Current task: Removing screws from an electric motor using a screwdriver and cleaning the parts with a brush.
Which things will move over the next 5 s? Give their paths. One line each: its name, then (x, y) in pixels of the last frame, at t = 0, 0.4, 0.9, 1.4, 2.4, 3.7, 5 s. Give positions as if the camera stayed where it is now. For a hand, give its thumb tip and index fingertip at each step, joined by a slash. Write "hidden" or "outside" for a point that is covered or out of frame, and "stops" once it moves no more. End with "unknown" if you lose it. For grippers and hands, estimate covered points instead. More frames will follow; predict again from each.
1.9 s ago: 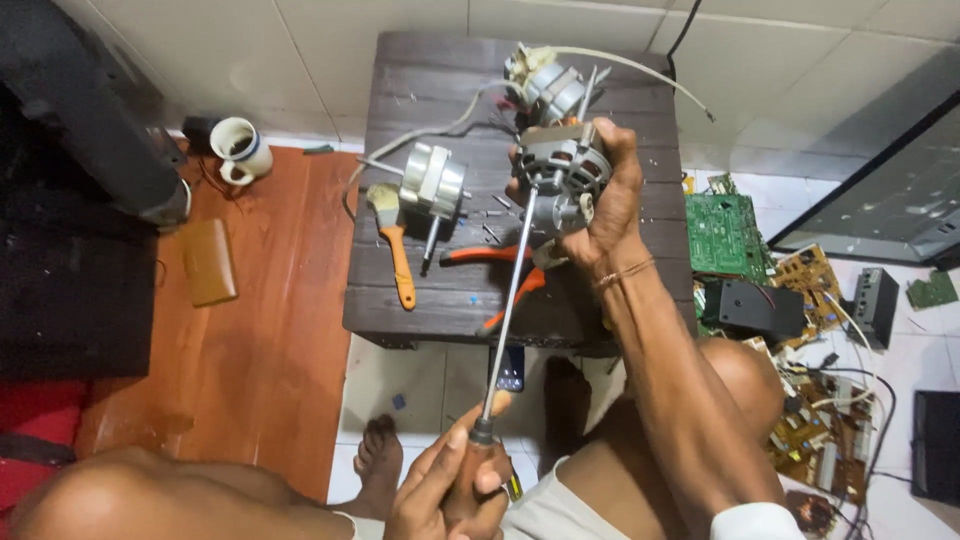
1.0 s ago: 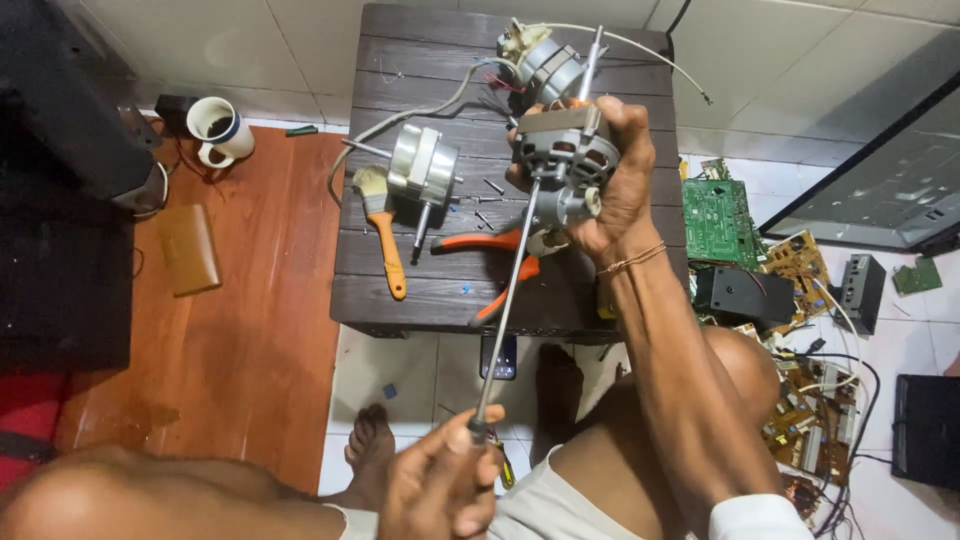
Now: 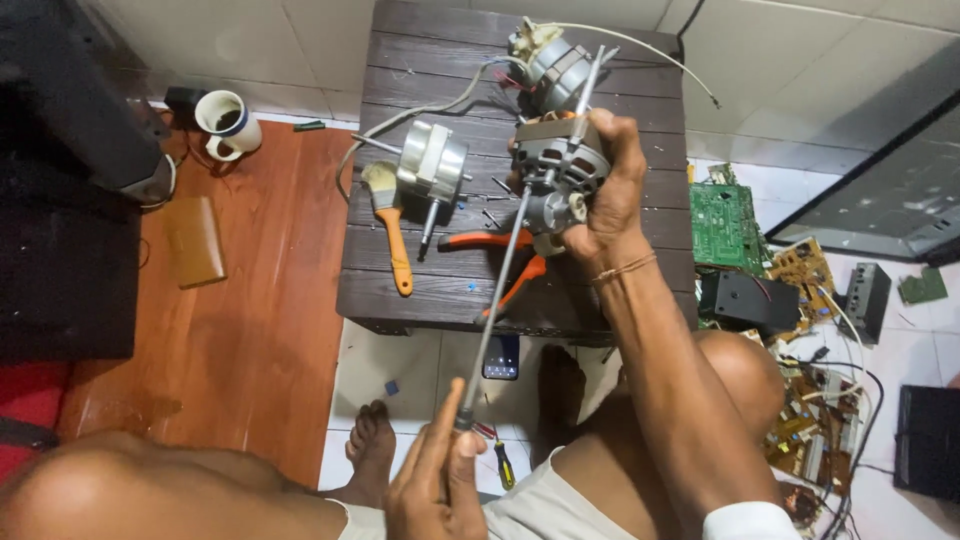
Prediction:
long screwdriver with brown wooden handle: (480, 360) (500, 361) (505, 356) (493, 360) (489, 338) (437, 329) (471, 339)
left hand: (466, 444)/(458, 391) (482, 447)/(480, 406) (464, 433)/(522, 412) (472, 456)/(482, 421) (471, 430)/(456, 394) (404, 393)/(407, 351) (413, 407)/(439, 399)
right hand: (605, 119)/(553, 99) (621, 112)/(568, 107) (628, 113)/(578, 104) (605, 117)/(562, 105) (588, 129)/(551, 115) (582, 122)/(548, 120) (617, 119)/(575, 104)

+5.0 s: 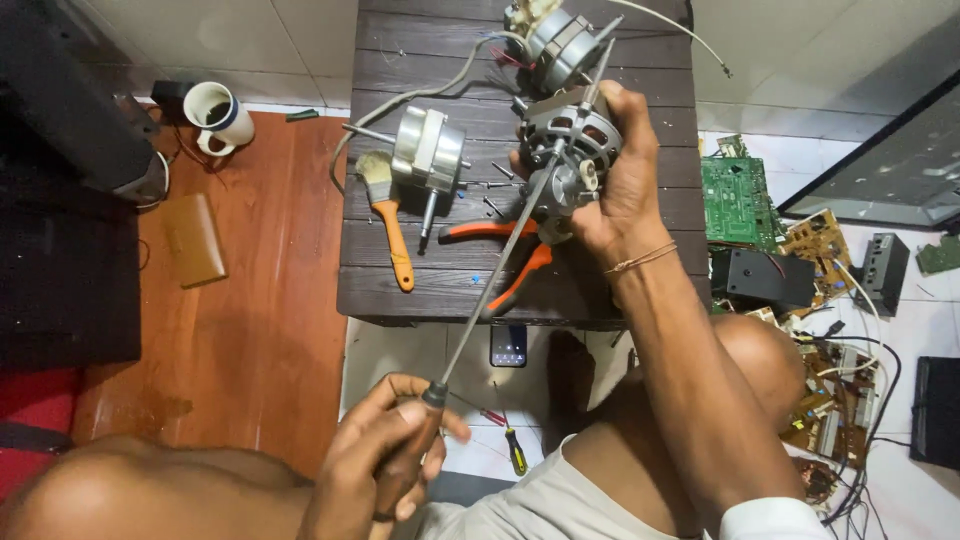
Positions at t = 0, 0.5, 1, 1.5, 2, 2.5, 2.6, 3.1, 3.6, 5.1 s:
long screwdriver with brown wooden handle: (466, 333) (467, 317) (454, 315) (450, 315) (447, 315) (446, 321) (451, 321) (459, 325) stops
electric motor with exposed copper windings: (570, 141) (556, 133) (520, 136) (517, 151) (511, 152) (508, 150) (510, 152) (521, 155) (515, 163) (511, 157)
left hand: (408, 407)/(436, 397) (446, 411)/(430, 368) (442, 418)/(418, 372) (441, 394)/(425, 356) (438, 393)/(422, 355) (440, 401)/(426, 364) (442, 402)/(428, 366) (451, 404)/(436, 368) (456, 401)/(441, 364) (451, 399)/(440, 359)
right hand: (616, 89)/(569, 74) (604, 97)/(557, 83) (557, 81)/(529, 89) (545, 103)/(545, 122) (531, 102)/(527, 117) (535, 107)/(519, 131) (536, 95)/(529, 146) (550, 100)/(554, 143) (506, 100)/(547, 88) (526, 115)/(508, 122)

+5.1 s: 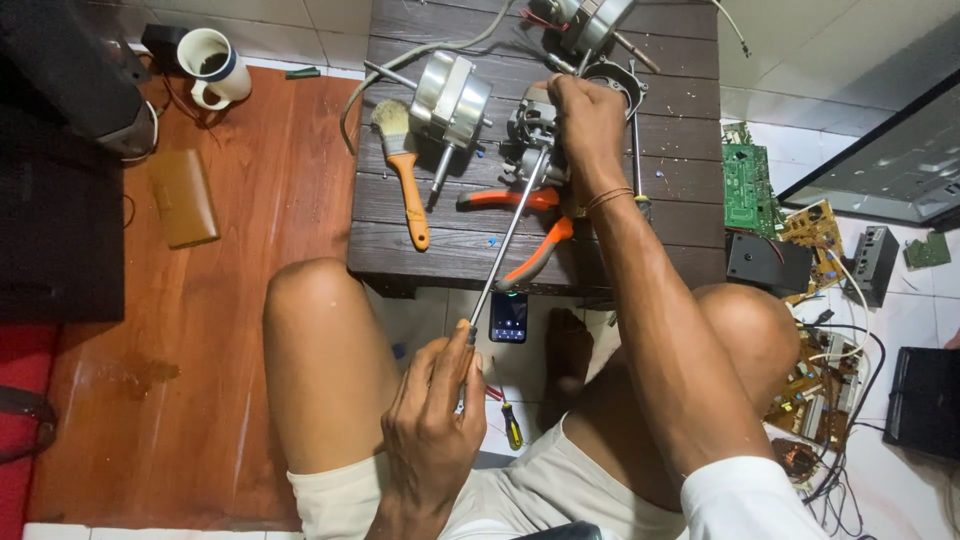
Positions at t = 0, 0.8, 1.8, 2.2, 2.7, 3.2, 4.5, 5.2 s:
long screwdriver with brown wooden handle: (485, 297) (480, 296) (488, 294) (486, 293) (505, 288) (507, 301) (501, 300) (509, 301)
left hand: (470, 368)/(463, 325) (458, 365)/(457, 323) (466, 368)/(460, 325) (468, 368)/(458, 325) (486, 368)/(482, 321) (498, 366)/(490, 326) (487, 382)/(472, 347) (496, 370)/(494, 329)

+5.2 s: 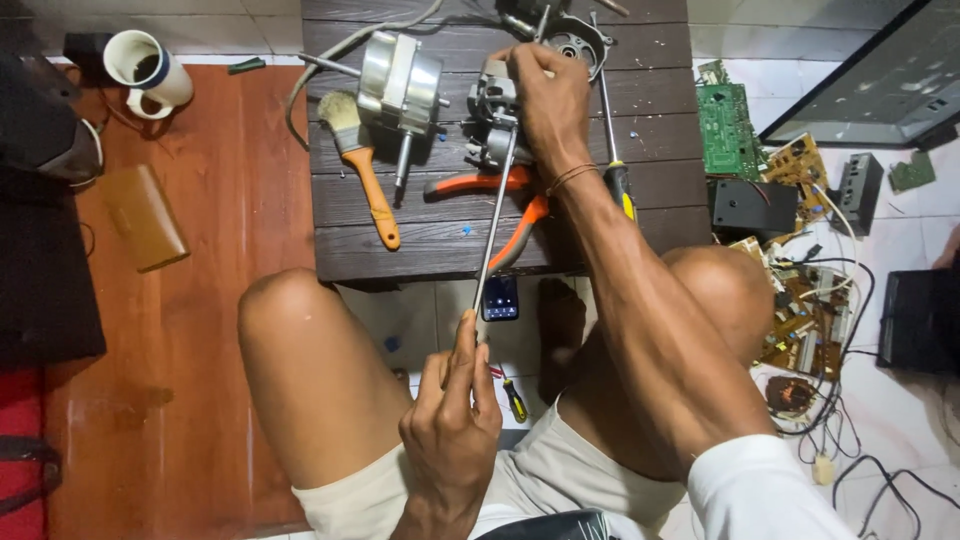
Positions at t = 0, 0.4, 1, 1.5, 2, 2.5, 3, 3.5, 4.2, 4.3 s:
long screwdriver with brown wooden handle: (482, 282) (490, 283) (469, 277) (459, 283) (490, 283) (499, 283) (471, 284) (376, 249) (432, 167) (442, 154)
electric motor with exposed copper windings: (499, 104) (503, 107) (504, 94) (503, 105) (513, 103) (511, 108) (516, 89) (516, 108) (531, 108) (528, 106)
left hand: (477, 356)/(469, 315) (477, 354)/(471, 315) (423, 332)/(459, 319) (443, 352)/(438, 316) (486, 355)/(479, 307) (482, 342)/(494, 304) (441, 344)/(467, 310) (376, 322)/(358, 271) (423, 235)/(407, 203) (432, 222)/(417, 186)
right hand: (514, 54)/(495, 60) (516, 56)/(496, 63) (520, 51)/(496, 58) (528, 51)/(504, 69) (530, 59)/(508, 69) (529, 58)/(505, 64) (538, 46)/(524, 74) (524, 59)/(511, 56) (583, 107)/(576, 106) (570, 99)/(573, 112)

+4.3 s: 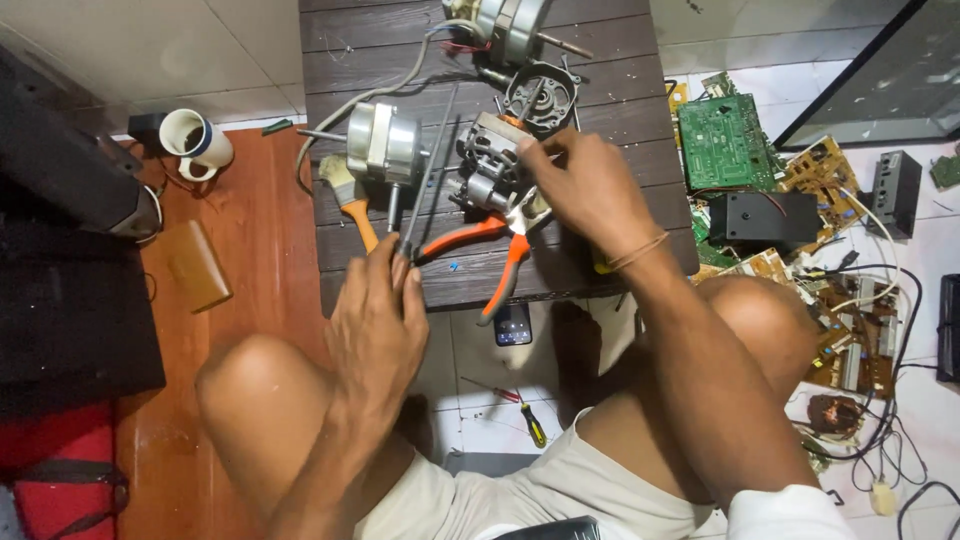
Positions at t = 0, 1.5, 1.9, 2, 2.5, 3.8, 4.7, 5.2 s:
long screwdriver with brown wooden handle: (418, 210) (430, 200) (453, 110) stops
electric motor with exposed copper windings: (498, 154) (481, 115) (480, 129) (471, 147) (458, 146) (558, 129) (546, 129) (535, 106)
paintbrush with orange handle: (355, 208) (355, 208) (355, 208) (355, 208) (355, 208) (281, 231) (465, 135) (463, 148)
left hand: (412, 273)/(397, 242) (441, 245)/(410, 202) (442, 191)/(407, 143) (448, 183)/(411, 138) (433, 185)/(406, 138) (283, 258)/(276, 271) (445, 136)/(433, 140) (436, 154)/(421, 150)
right hand: (534, 146)/(544, 153) (460, 175)/(499, 101) (466, 166)/(501, 134) (469, 173)/(488, 159) (492, 152)/(514, 97) (606, 83)/(541, 86) (586, 83)/(525, 90) (581, 63)/(517, 71)

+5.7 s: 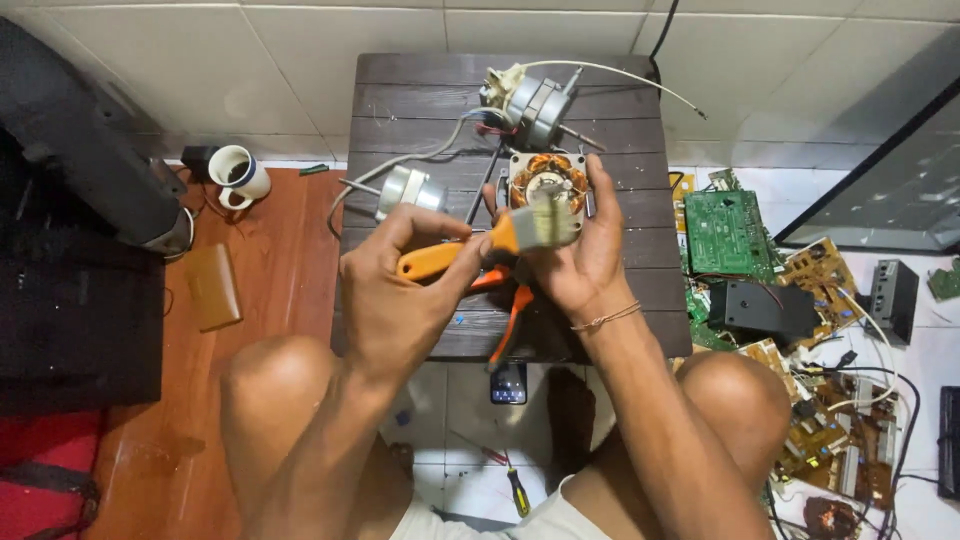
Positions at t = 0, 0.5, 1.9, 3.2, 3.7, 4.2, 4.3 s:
electric motor with exposed copper windings: (545, 187) (538, 201) (517, 192) (521, 195) (521, 194) (526, 192) (528, 188)
paintbrush with orange handle: (492, 243) (506, 287) (472, 188) (486, 172) (485, 180) (498, 194) (487, 182)
left hand: (477, 248)/(462, 241) (495, 306)/(482, 286) (470, 182)/(473, 182) (472, 163)/(474, 162) (471, 169)/(475, 169) (478, 176)/(473, 180) (465, 168)/(463, 175)
right hand: (593, 164)/(540, 164) (587, 170)/(542, 175) (555, 160)/(512, 168) (560, 160)/(519, 170) (566, 155)/(519, 166) (567, 162)/(523, 167) (570, 164)/(522, 165)

